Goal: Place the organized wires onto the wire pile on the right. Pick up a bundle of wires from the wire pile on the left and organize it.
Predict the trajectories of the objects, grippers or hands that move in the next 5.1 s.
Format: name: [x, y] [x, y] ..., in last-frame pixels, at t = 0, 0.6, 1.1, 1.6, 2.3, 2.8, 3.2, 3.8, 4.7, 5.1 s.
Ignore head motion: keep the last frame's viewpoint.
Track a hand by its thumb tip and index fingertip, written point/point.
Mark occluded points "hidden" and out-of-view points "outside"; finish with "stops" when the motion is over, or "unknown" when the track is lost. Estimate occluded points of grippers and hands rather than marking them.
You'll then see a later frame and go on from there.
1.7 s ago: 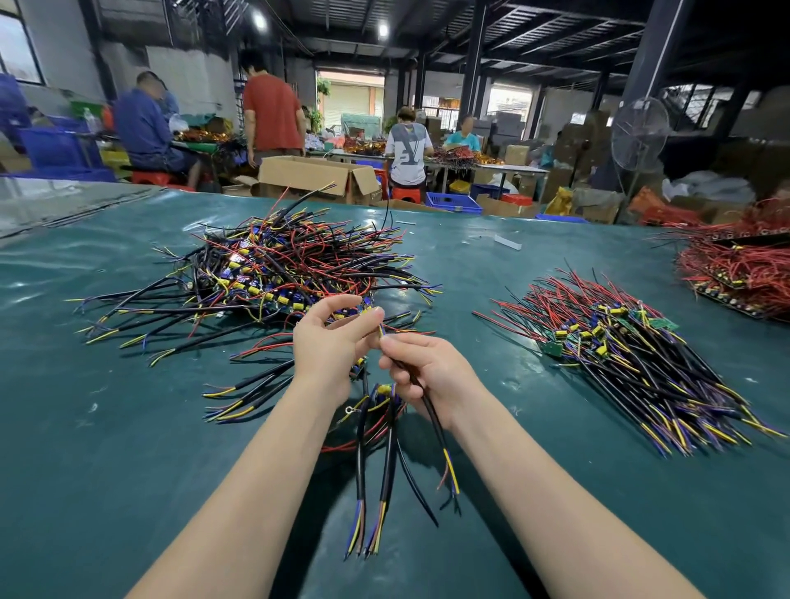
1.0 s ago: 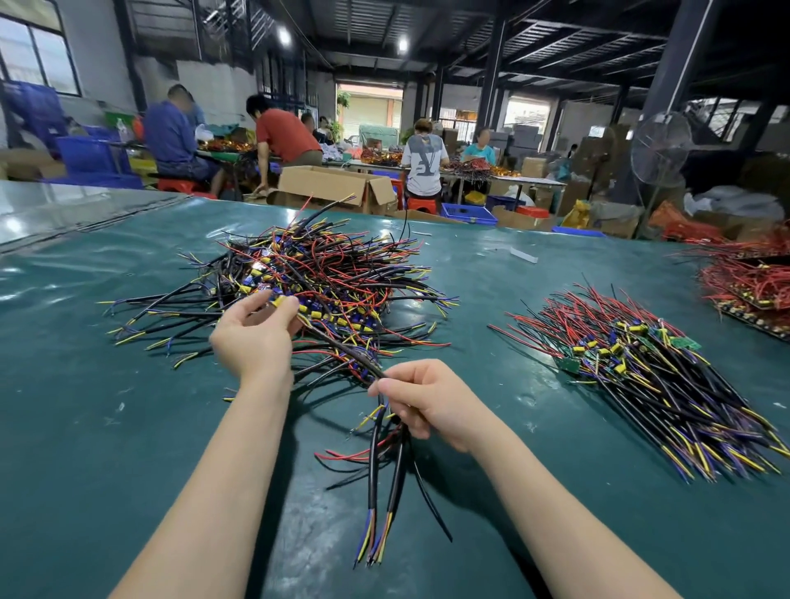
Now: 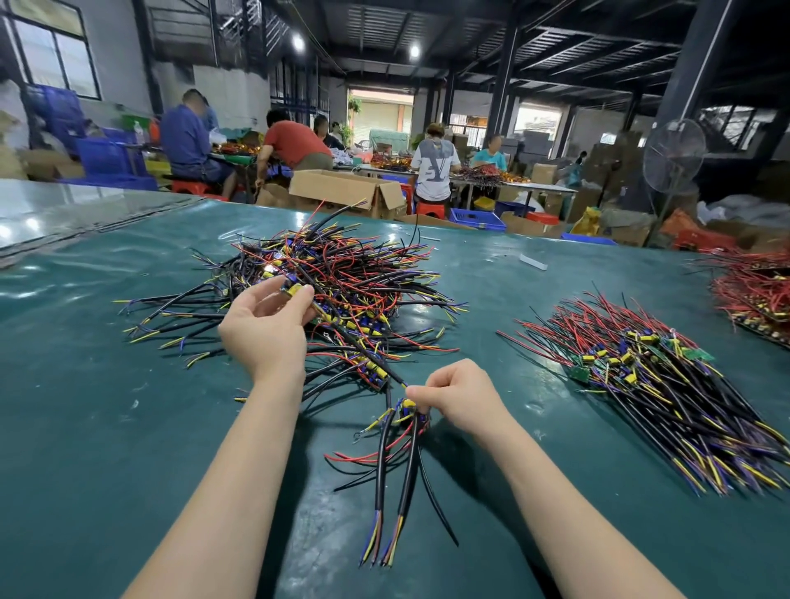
wire harness with small circuit board: [314, 308] [305, 311] [317, 318] [335, 317] [402, 335] [381, 367] [400, 388] [432, 379] [653, 347] hidden
wire harness with small circuit board: [396, 414] [396, 414] [396, 414] [396, 414] [396, 414] [396, 414] [396, 414] [396, 414] [396, 414] [433, 388]
left hand: [306, 285]/[286, 278] [294, 287]/[270, 284] [316, 297]/[297, 292] [330, 295]/[309, 288] [403, 326]/[391, 298] [307, 315]/[250, 290] [213, 298]/[214, 299] [295, 297]/[316, 307] [426, 379]/[429, 381] [445, 383]/[434, 376]
right hand: [400, 390]/[418, 411] [403, 404]/[415, 419] [424, 415]/[415, 460] [404, 414]/[431, 439] [425, 365]/[421, 377] [425, 386]/[421, 393] [435, 399]/[421, 399] [454, 389]/[453, 391] [654, 381]/[646, 376] [487, 357]/[475, 353]

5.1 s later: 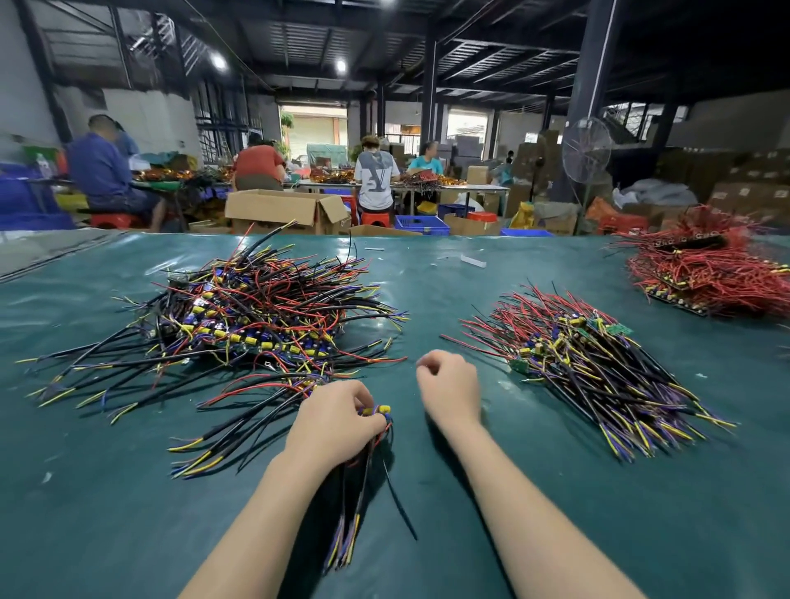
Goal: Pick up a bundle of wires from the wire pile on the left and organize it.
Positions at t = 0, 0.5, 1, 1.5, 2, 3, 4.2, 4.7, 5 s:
wire harness with small circuit board: [384, 414] [370, 393] [364, 386] [370, 385] [396, 378] [378, 392] [358, 409] [354, 412] [360, 409]
wire harness with small circuit board: [368, 413] [354, 392] [347, 385] [343, 386] [345, 436] [343, 452] stops
left hand: [386, 402]/[375, 396] [350, 394]/[359, 383] [358, 384]/[356, 383] [360, 385]/[373, 383] [348, 397]/[349, 402] [377, 378]/[377, 391] [371, 382]/[379, 396] [368, 393]/[379, 398] [368, 395]/[378, 399]
right hand: [425, 368]/[414, 367] [372, 403]/[365, 382] [357, 389]/[350, 387] [364, 382]/[351, 378] [397, 373]/[395, 361] [381, 375]/[374, 376] [362, 382]/[363, 390] [364, 381]/[367, 371] [363, 379]/[369, 373]

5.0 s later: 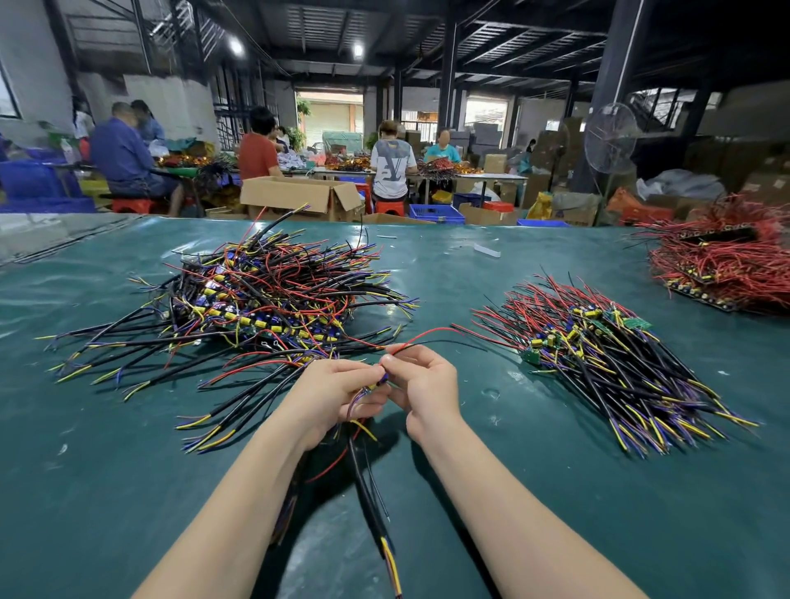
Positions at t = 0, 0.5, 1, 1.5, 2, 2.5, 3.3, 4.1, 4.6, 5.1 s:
wire harness with small circuit board: [373, 387] [366, 383] [374, 398] [363, 396] [372, 400] [366, 413] [355, 431] [340, 462] [336, 468] [335, 471]
left hand: [382, 374]/[392, 378] [371, 363]/[385, 377] [378, 382]/[403, 376] [378, 361]/[389, 367] [393, 373]/[407, 377] [375, 388]/[405, 363] [379, 398]/[390, 396] [399, 362]/[415, 368] [394, 358]/[404, 373] [391, 362]/[405, 356]
right hand: [378, 358]/[383, 352] [381, 353]/[382, 346] [397, 350]/[396, 349] [374, 353]/[366, 351] [413, 338]/[411, 329] [428, 336]/[424, 332] [428, 333]/[422, 328] [408, 341]/[403, 342] [396, 342]/[396, 348] [395, 344]/[395, 345]

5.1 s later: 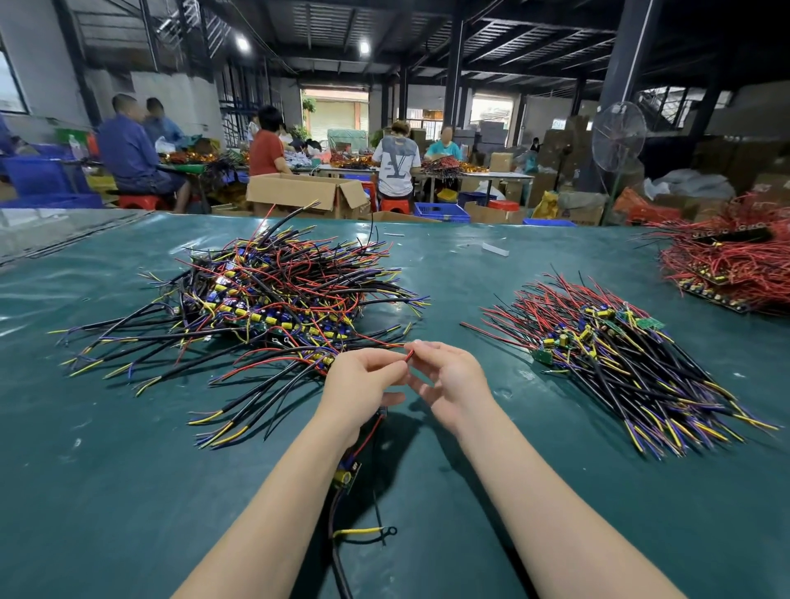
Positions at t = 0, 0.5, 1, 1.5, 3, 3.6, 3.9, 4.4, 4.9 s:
wire harness with small circuit board: [347, 472] [349, 477] [357, 466] [366, 469] [382, 446] [396, 426] [406, 414] [400, 406] [384, 361]
left hand: [404, 362]/[418, 356] [410, 362]/[419, 363] [412, 363]/[420, 365] [418, 366]/[426, 369] [415, 382]/[420, 384] [402, 365]/[410, 368] [420, 384]/[418, 389] [416, 388]/[416, 391] [393, 357]/[393, 354]
right hand: [407, 344]/[408, 345] [407, 347]/[414, 348] [410, 338]/[415, 345] [419, 338]/[425, 344] [422, 330]/[425, 337] [401, 327]/[389, 351] [412, 335]/[407, 351] [413, 337]/[407, 349] [434, 334]/[431, 354]

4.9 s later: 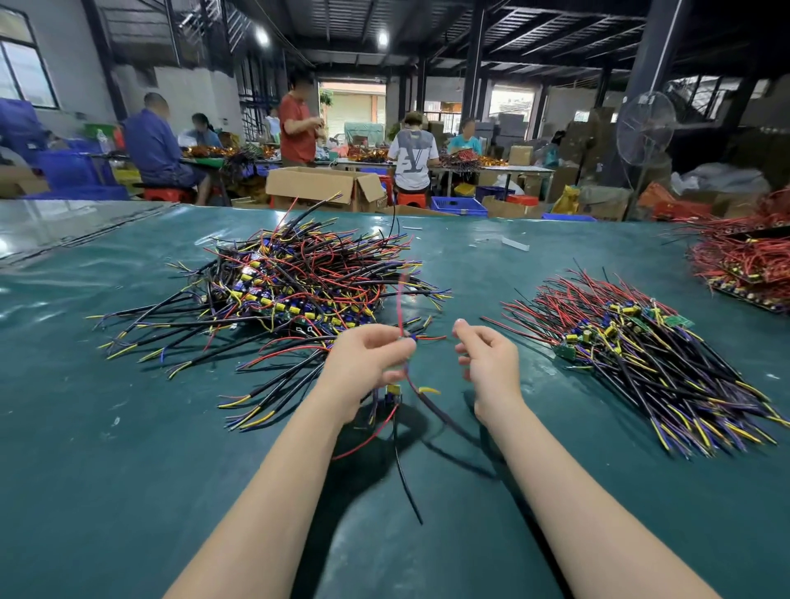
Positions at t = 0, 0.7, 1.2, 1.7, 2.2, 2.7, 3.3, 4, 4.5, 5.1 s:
wire harness with small circuit board: [406, 346] [371, 325] [364, 327] [362, 319] [398, 333] [425, 329] [422, 323] [426, 325] [425, 312] [427, 321]
left hand: [415, 342]/[415, 338] [364, 304]/[354, 308] [377, 330]/[358, 321] [375, 325]/[339, 296] [411, 347]/[399, 329] [414, 349]/[423, 352] [412, 336]/[426, 351] [419, 365]/[426, 378] [415, 336]/[425, 349] [412, 340]/[421, 354]
right hand: [455, 320]/[453, 340] [396, 359]/[386, 354] [393, 359]/[366, 339] [373, 368]/[367, 361] [395, 337]/[396, 339] [420, 328]/[424, 335] [413, 333]/[411, 343] [419, 336]/[423, 352] [416, 332]/[409, 333] [423, 331]/[430, 335]

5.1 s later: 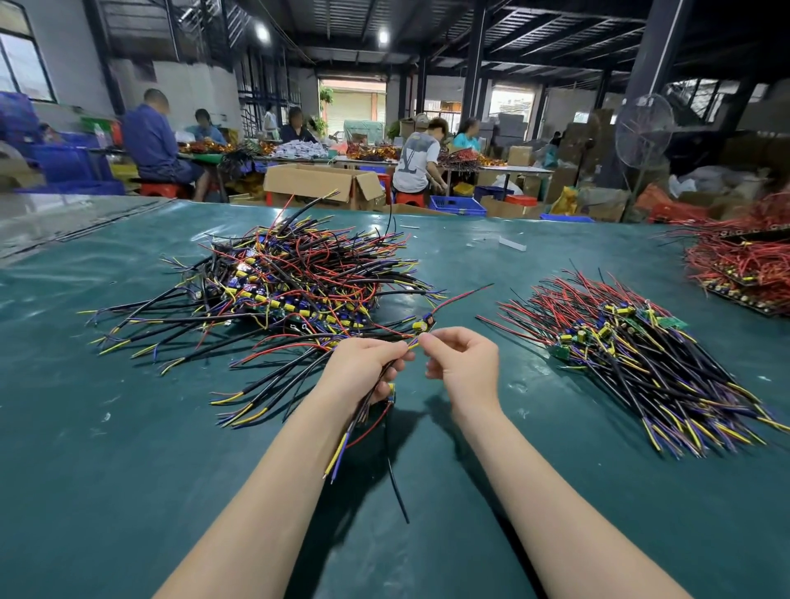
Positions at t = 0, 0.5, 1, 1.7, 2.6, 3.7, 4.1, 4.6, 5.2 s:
wire harness with small circuit board: [422, 325] [425, 334] [418, 330] [446, 334] [480, 324] [508, 331] [517, 324] stops
left hand: [407, 343]/[416, 357] [410, 347]/[416, 355] [414, 348]/[415, 367] [434, 365]/[444, 395] [452, 373]/[460, 386] [453, 403]/[452, 418] [438, 367]/[451, 391] [425, 378]/[432, 391] [421, 363]/[438, 392]
right hand: [418, 334]/[425, 338] [418, 334]/[423, 322] [413, 338]/[417, 354] [439, 339]/[432, 349] [463, 328]/[463, 339] [491, 331]/[489, 341] [499, 323]/[496, 333] [507, 330]/[502, 339] [503, 325]/[496, 334]

